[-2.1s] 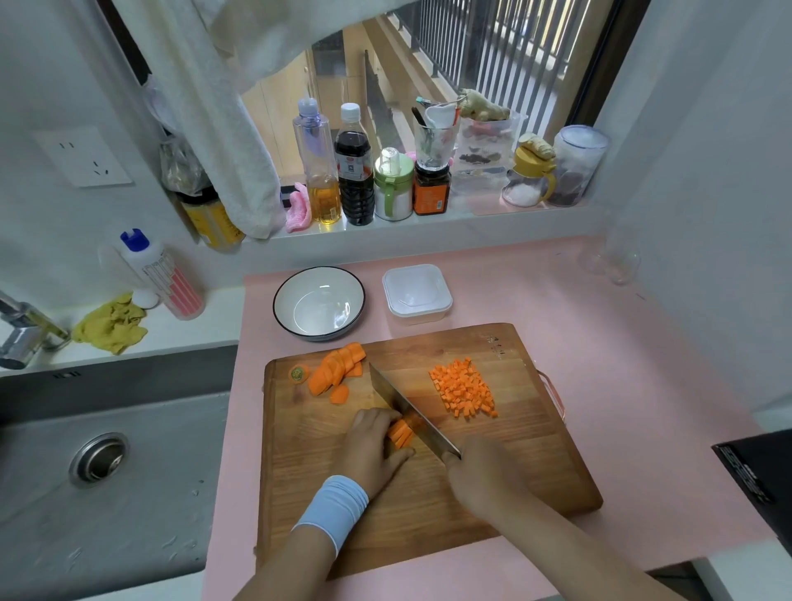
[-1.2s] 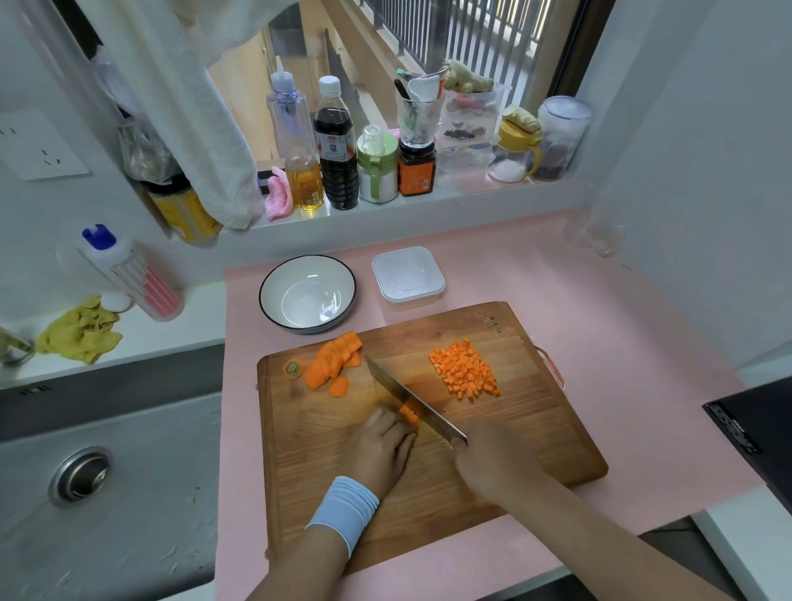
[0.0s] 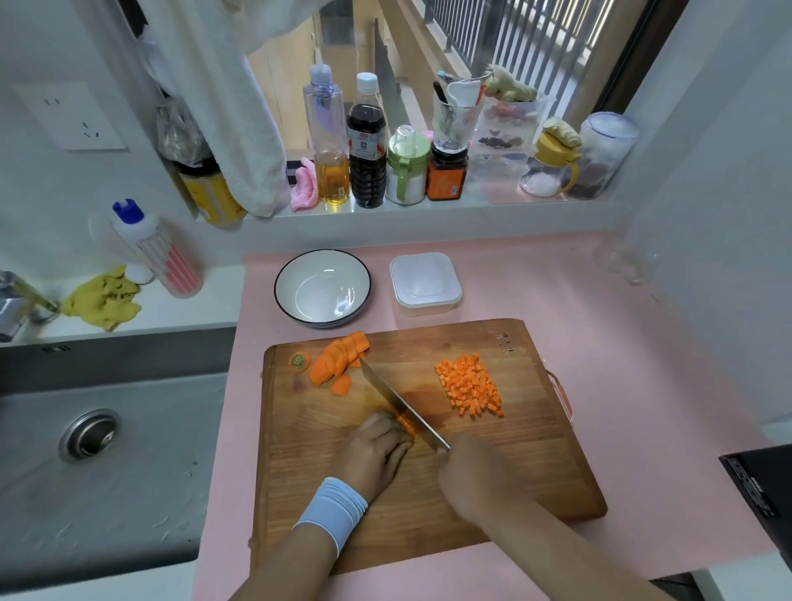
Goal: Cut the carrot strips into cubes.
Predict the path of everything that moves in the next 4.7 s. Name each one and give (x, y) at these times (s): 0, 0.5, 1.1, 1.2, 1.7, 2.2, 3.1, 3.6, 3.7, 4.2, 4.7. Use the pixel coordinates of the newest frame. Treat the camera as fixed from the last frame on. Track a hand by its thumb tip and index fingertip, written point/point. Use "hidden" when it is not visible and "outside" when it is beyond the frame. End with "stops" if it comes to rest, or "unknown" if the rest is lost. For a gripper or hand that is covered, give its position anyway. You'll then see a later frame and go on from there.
steel cleaver with dark handle: (411, 413) (411, 428) (408, 416) (407, 416) (411, 424) (416, 428) (405, 421) (409, 427) (410, 426) (412, 434) (399, 415)
bunch of carrot strips: (407, 424) (406, 427) (411, 435) (411, 436) (408, 436) (408, 438) (404, 435) (405, 438) stops
right hand: (447, 449)/(446, 456) (451, 463)/(448, 474) (442, 451)/(442, 459) (439, 447)/(440, 457) (442, 455)/(447, 468) (448, 460)/(454, 478) (435, 451)/(439, 459) (443, 457)/(447, 468) (444, 457)/(447, 468) (447, 466)/(452, 479) (430, 446)/(436, 463)

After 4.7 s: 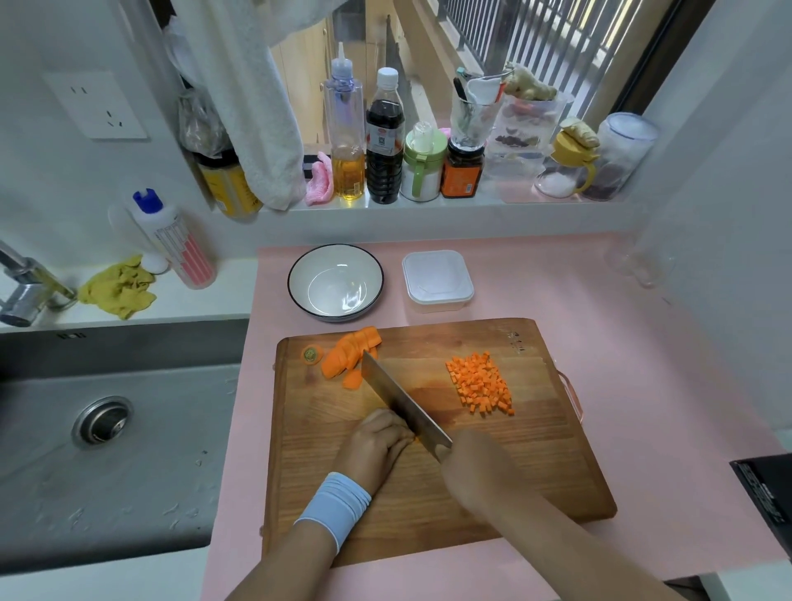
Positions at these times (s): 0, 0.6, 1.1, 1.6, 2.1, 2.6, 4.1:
steel cleaver with dark handle: (411, 410) (443, 392) (447, 421) (447, 429) (441, 430) (477, 405) (448, 392)
bunch of carrot strips: (416, 437) (430, 419) (442, 402) (427, 402) hidden hidden hidden
carrot slice: (353, 380) (353, 380) (353, 380) (353, 380) (356, 381) (359, 382) (416, 410)
left hand: (410, 434)/(413, 436) (444, 429)/(441, 431) (373, 376)/(389, 382) (403, 386)/(423, 391) (352, 405)/(370, 405) (348, 394)/(355, 369) (407, 418)/(412, 398)
right hand: (441, 442)/(447, 459) (467, 422)/(477, 448) (505, 429)/(481, 422) (526, 463)/(504, 453) (472, 450)/(485, 472) (504, 427)/(500, 448) (480, 417)/(487, 443)

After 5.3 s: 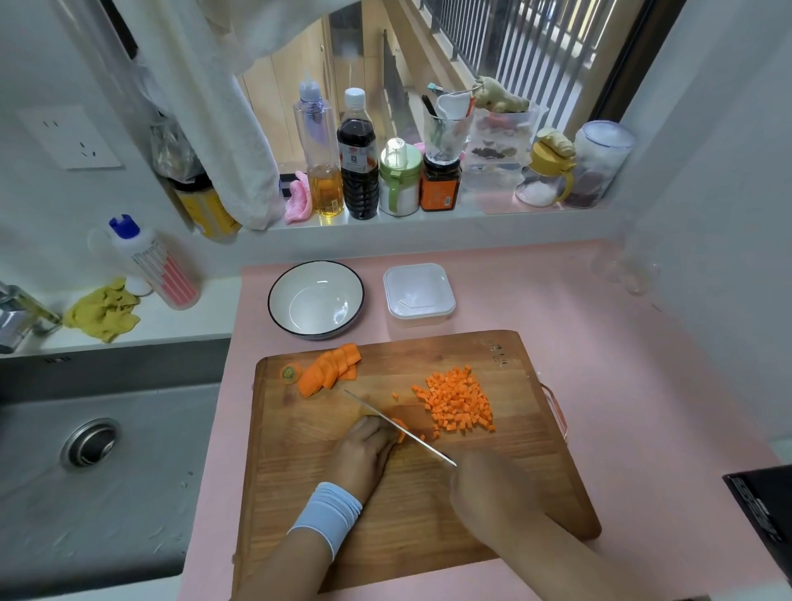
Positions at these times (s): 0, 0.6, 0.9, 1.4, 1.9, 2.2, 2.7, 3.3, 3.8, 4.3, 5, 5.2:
steel cleaver with dark handle: (408, 434) (405, 425) (406, 439) (402, 422) (401, 427) (405, 430) (398, 420) (402, 429) (392, 414) (397, 420) (398, 457) (401, 456)
carrot slice: (400, 430) (400, 428) (400, 429) (401, 433) (400, 433) (400, 436) (402, 437) (400, 438) (398, 439) (396, 435) (398, 430) (381, 420)
left hand: (394, 433)/(397, 432) (392, 438)/(395, 436) (394, 438)/(405, 428) (394, 435)/(396, 435) (394, 435)/(394, 437) (393, 435)/(394, 435) (393, 433)/(391, 440) (392, 434)/(388, 441) (394, 435)/(393, 439) (376, 434)/(380, 436) (392, 439)/(399, 429) (374, 426)/(381, 421)
right hand: (450, 460)/(451, 463) (443, 456)/(438, 459) (450, 463)/(451, 468) (438, 458)/(436, 468) (440, 459)/(435, 467) (445, 462)/(446, 469) (435, 451)/(432, 461) (440, 458)/(446, 465) (429, 445)/(426, 457) (434, 444)/(442, 467) (482, 470)/(457, 460) (480, 464)/(454, 458)

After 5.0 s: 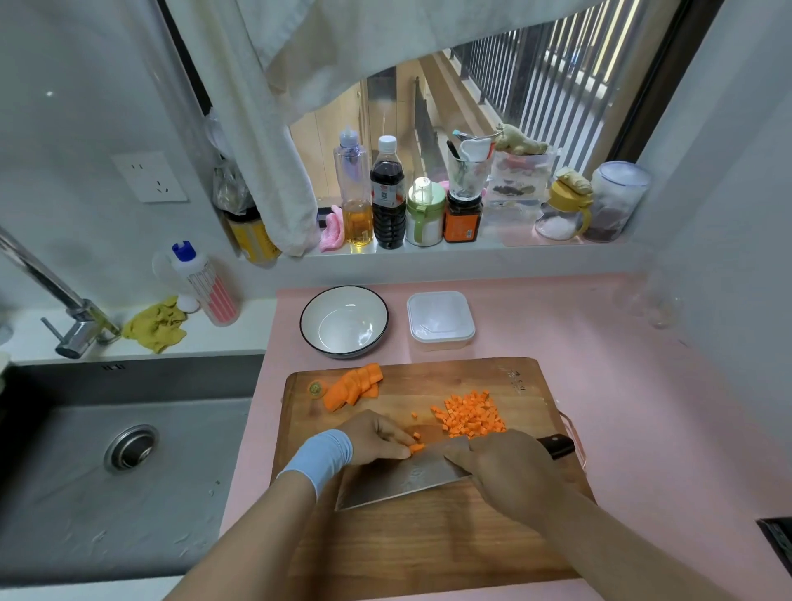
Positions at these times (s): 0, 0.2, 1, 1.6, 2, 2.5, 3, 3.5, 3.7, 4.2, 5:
steel cleaver with dark handle: (415, 472) (417, 471) (461, 408) (465, 411) (454, 417) (443, 427) (430, 423) (429, 432) (434, 434) (417, 435) (418, 451)
carrot slice: (416, 447) (400, 437) (403, 439) (411, 448) (413, 448) (406, 452) (392, 446) (402, 445) (407, 447) (404, 451) (401, 461)
left hand: (409, 455)/(416, 447) (392, 442)/(399, 438) (423, 446)/(413, 423) (416, 419)/(409, 402) (415, 425)/(418, 417) (404, 456)/(407, 439) (398, 465)/(395, 464) (402, 455)/(400, 431) (414, 451)/(404, 425) (404, 462)/(395, 449) (390, 474)/(395, 455)
right hand: (497, 491)/(471, 479) (494, 484)/(469, 477) (494, 442)/(489, 466) (492, 446)/(489, 470) (480, 455)/(479, 478) (468, 462)/(464, 488) (456, 457)/(455, 487) (454, 466)/(450, 489) (458, 468)/(452, 482) (446, 463)/(440, 484) (447, 479)/(451, 509)

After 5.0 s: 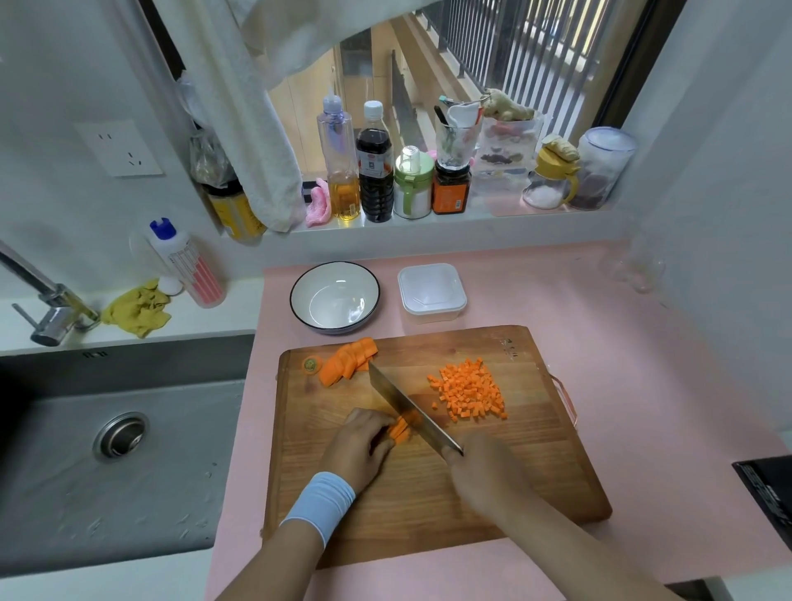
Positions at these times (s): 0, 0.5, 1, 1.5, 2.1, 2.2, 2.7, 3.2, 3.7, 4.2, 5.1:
steel cleaver with dark handle: (418, 416) (416, 423) (404, 432) (407, 421) (406, 424) (406, 426) (402, 427) (396, 420) (403, 432) (391, 419) (451, 386)
carrot slice: (401, 429) (401, 428) (398, 429) (397, 432) (397, 431) (397, 431) (397, 437) (394, 435) (396, 443) (395, 444) (436, 408)
left hand: (390, 442)/(394, 424) (400, 445)/(402, 441) (396, 444)/(399, 440) (398, 444)/(400, 441) (395, 439)/(397, 442) (394, 439)/(396, 442) (393, 446)/(396, 445) (392, 442)/(394, 444) (391, 442)/(393, 445) (392, 442)/(394, 444) (416, 418)/(413, 414)
right hand: (448, 442)/(454, 468) (447, 448)/(450, 467) (441, 462)/(442, 471) (439, 448)/(443, 460) (437, 451)/(440, 463) (437, 454)/(440, 469) (433, 455)/(437, 468) (427, 445)/(431, 459) (434, 458)/(440, 471) (422, 449)/(429, 466) (483, 411)/(479, 427)

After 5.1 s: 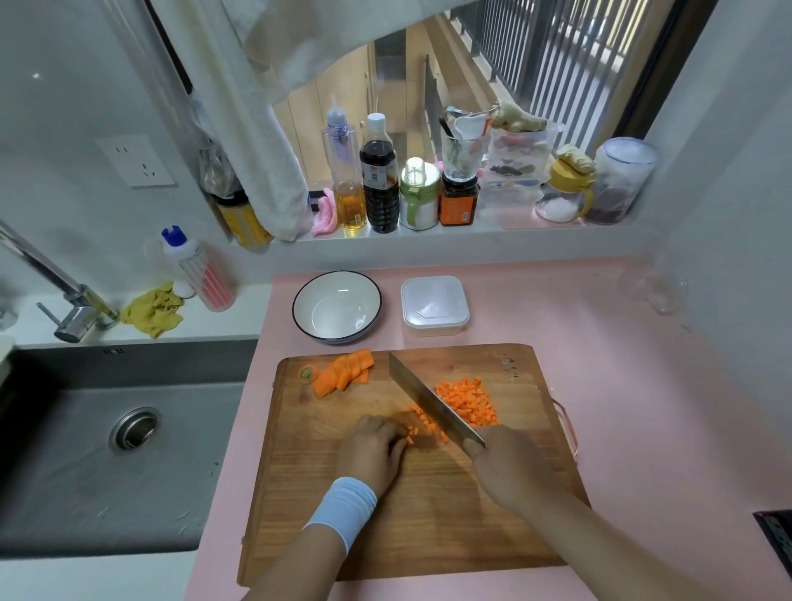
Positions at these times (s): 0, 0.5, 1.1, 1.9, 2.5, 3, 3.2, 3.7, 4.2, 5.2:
steel cleaver with dark handle: (438, 408) (456, 420) (441, 418) (374, 395) (396, 417) (401, 438) (399, 438) (385, 445) (390, 432) (390, 439)
carrot slice: hidden hidden hidden (324, 386) (372, 434) (382, 441) (385, 435) (384, 435) (384, 437) (385, 443)
left hand: (405, 436)/(402, 431) (353, 378)/(370, 376) (358, 371)/(380, 360) (324, 397)/(325, 377) (378, 445)/(380, 421) (372, 446)/(379, 441) (379, 447)/(384, 445) (377, 450)/(389, 436) (380, 445)/(382, 444) (377, 444)/(383, 443)
right hand: (468, 436)/(464, 452) (515, 434)/(493, 428) (500, 427)/(484, 428) (397, 419)/(390, 426) (415, 448)/(411, 457) (431, 467)/(433, 489) (429, 467)/(429, 476) (419, 470)/(419, 466) (422, 464)/(424, 477) (420, 469)/(426, 479)

